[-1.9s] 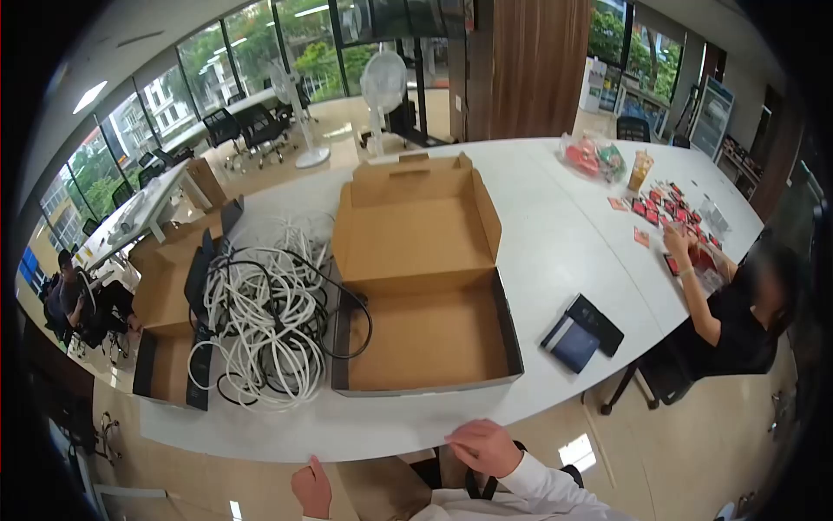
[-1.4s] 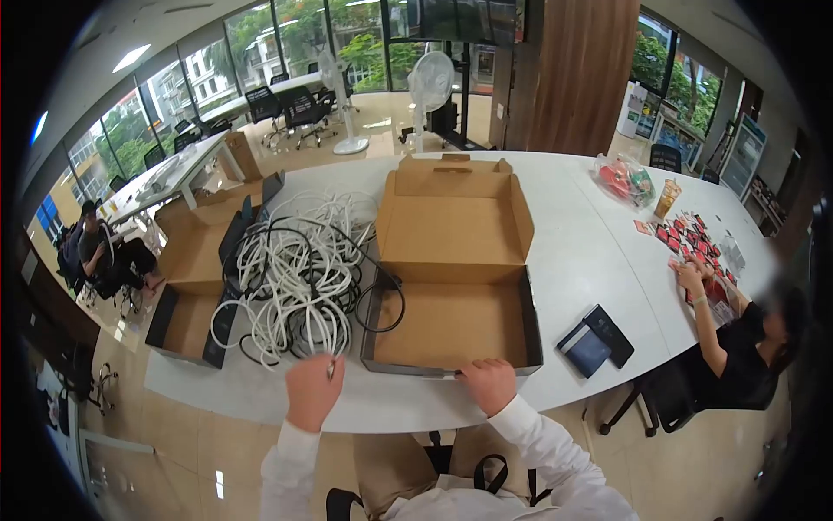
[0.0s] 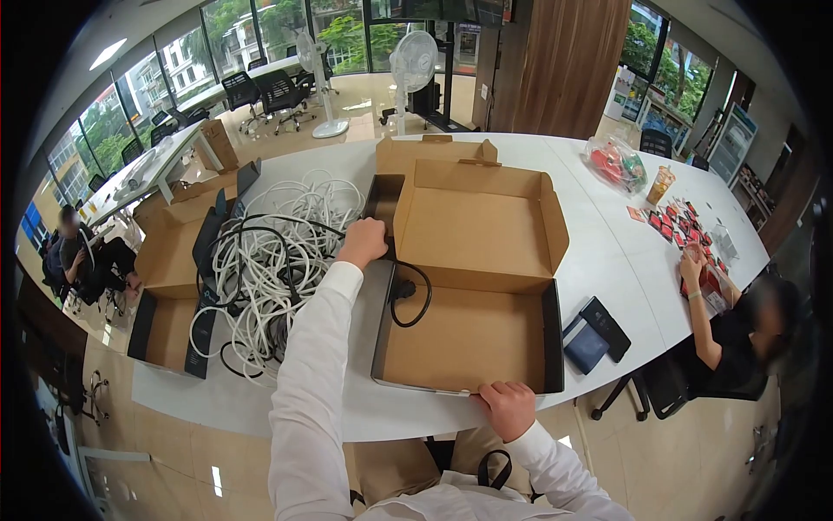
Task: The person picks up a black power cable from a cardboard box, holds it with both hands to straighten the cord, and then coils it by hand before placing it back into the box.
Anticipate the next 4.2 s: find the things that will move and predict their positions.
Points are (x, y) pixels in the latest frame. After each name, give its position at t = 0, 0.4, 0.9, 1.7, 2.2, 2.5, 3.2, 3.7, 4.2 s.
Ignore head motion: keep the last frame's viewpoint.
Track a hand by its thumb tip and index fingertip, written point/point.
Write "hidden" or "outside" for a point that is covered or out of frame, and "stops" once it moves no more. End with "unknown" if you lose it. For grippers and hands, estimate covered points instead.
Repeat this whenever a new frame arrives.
large open cardboard box: (474, 285) (482, 285) (490, 268) (498, 264) stops
left hand: (379, 244)/(377, 239) (378, 234)/(371, 232) (372, 231)/(370, 230) (401, 324)/(401, 304) (390, 461)/(383, 454) (389, 431)/(375, 384) (373, 404)/(344, 373) (348, 391)/(334, 382) (249, 379)/(248, 388)
right hand: (476, 397)/(487, 398) (474, 401)/(485, 401) (477, 371)/(487, 370) (494, 377)/(492, 360) (504, 427)/(502, 421) (458, 426)/(460, 392) (473, 410)/(451, 386) stops

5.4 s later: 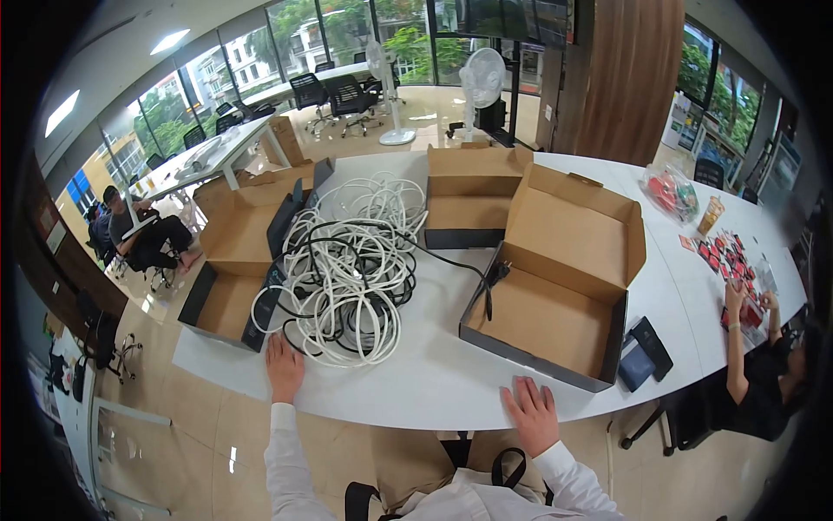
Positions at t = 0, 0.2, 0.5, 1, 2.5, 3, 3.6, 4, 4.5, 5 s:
left hand: (297, 354)/(281, 334) (296, 354)/(281, 335) (296, 353)/(282, 333) (300, 353)/(285, 335) (323, 427)/(319, 421) (356, 433)/(347, 428) (362, 403)/(354, 399) (344, 399)/(338, 395) (316, 419)/(318, 421) (311, 431)/(315, 431)

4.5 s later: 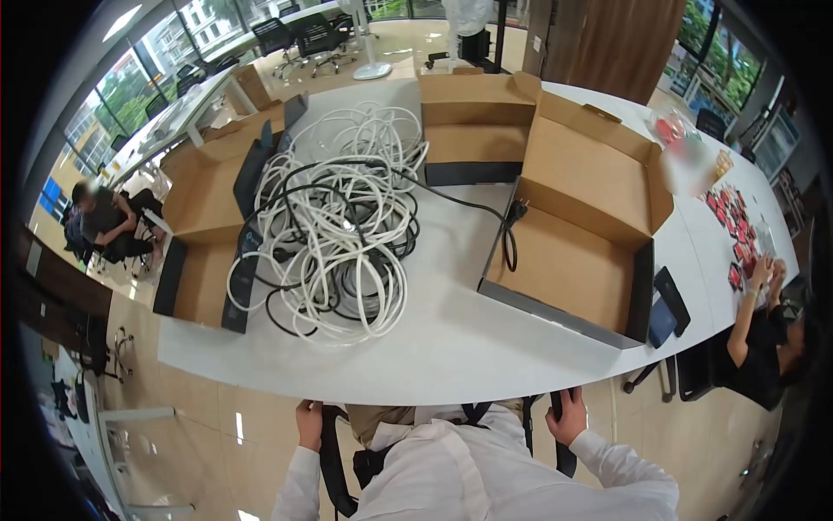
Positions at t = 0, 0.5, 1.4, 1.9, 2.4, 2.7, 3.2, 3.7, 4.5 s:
left hand: (319, 397)/(321, 397) (316, 412)/(320, 411) (318, 415)/(317, 416) (319, 413)/(316, 415) (390, 381)/(382, 369) (428, 374)/(421, 360) (444, 366)/(437, 351) (431, 401)/(428, 382) (496, 450)/(518, 427)
right hand: (553, 413)/(561, 382) (550, 408)/(557, 385) (544, 411)/(542, 398) (551, 408)/(548, 395) (549, 415)/(557, 384) (552, 420)/(561, 386) (557, 421)/(568, 383) (556, 419)/(565, 389) (541, 381)/(544, 378)

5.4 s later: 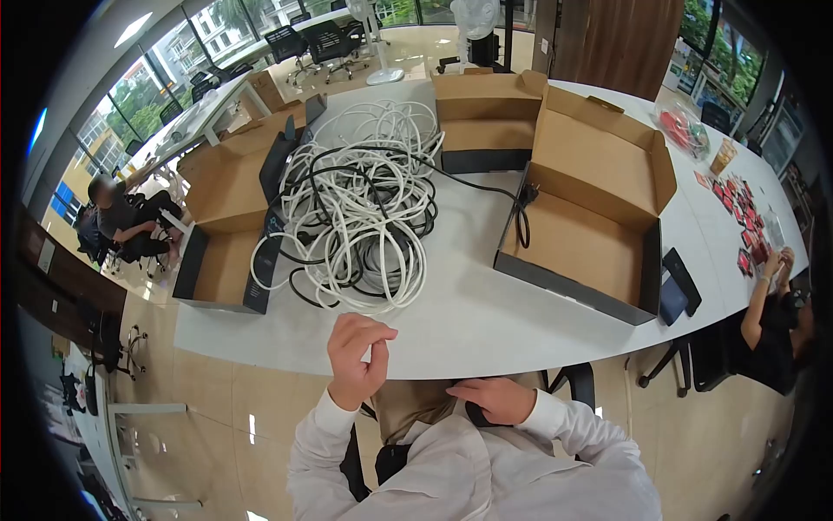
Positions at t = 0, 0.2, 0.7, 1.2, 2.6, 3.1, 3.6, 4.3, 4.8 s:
black-framed eyeglasses: hidden hidden hidden hidden hidden hidden hidden (479, 384) (485, 302)
left hand: (377, 337)/(390, 334) (361, 338)/(374, 333) (456, 394)/(464, 392) (463, 439)/(463, 438) (292, 218)/(269, 199) (310, 224)/(281, 190) unknown
right hand: (480, 403)/(451, 391) (489, 403)/(460, 400) (526, 380)/(511, 369) (564, 379)/(557, 362) (471, 350)/(469, 317) (471, 350)/(469, 318) (472, 351)/(468, 319) (469, 348)/(467, 319) (475, 347)/(476, 317)

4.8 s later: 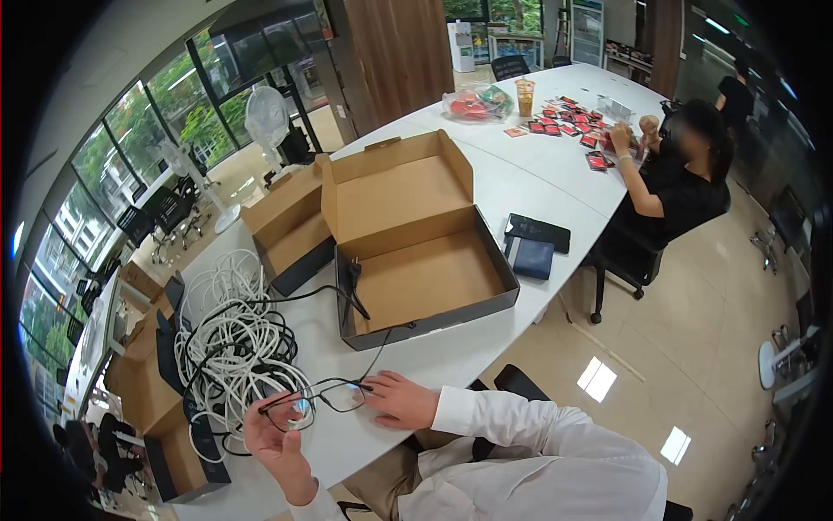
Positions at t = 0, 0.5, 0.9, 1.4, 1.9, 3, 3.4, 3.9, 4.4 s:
black-framed eyeglasses: (314, 397) (362, 400) (366, 399) (392, 388) (428, 367) (524, 250) (521, 206) (508, 200) (509, 204)
left hand: (294, 432)/(263, 395) (349, 418)/(322, 388) (340, 408)/(321, 384) (351, 404)/(354, 380) (400, 410)/(389, 377) (422, 425)/(425, 384) stops
right hand: (379, 420)/(359, 399) (428, 406)/(403, 360) (422, 417)/(402, 388) (443, 387)/(430, 374) (471, 337)/(455, 342) (575, 272)/(558, 271) (556, 216)/(548, 219) (532, 194)/(529, 199) (541, 203)/(537, 205)

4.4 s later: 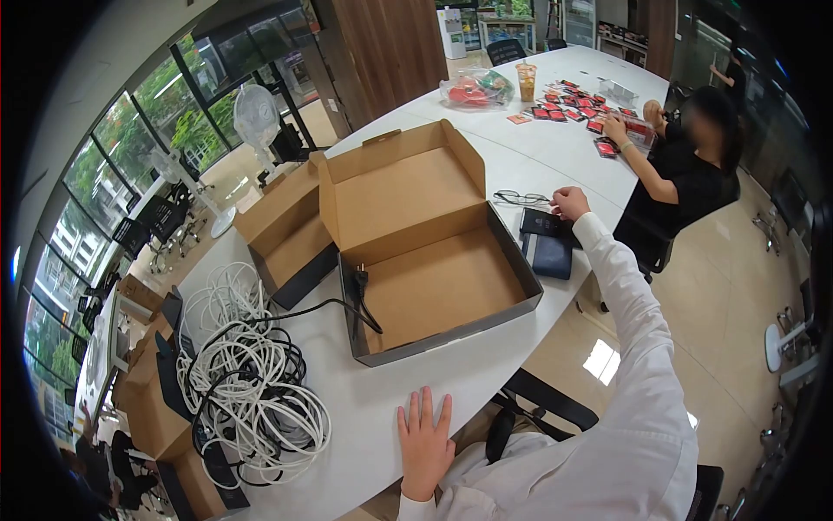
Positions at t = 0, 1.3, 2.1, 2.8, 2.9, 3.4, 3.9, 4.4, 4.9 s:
left hand: (445, 441)/(447, 400) (447, 442)/(450, 400) (444, 441)/(430, 396) (441, 436)/(434, 398) stops
right hand: (555, 195)/(550, 197) (664, 232)/(659, 221) (431, 401)/(418, 383) (430, 399)/(412, 376) (430, 399)/(412, 374) (431, 400)/(413, 371) (430, 398)/(413, 368) stops

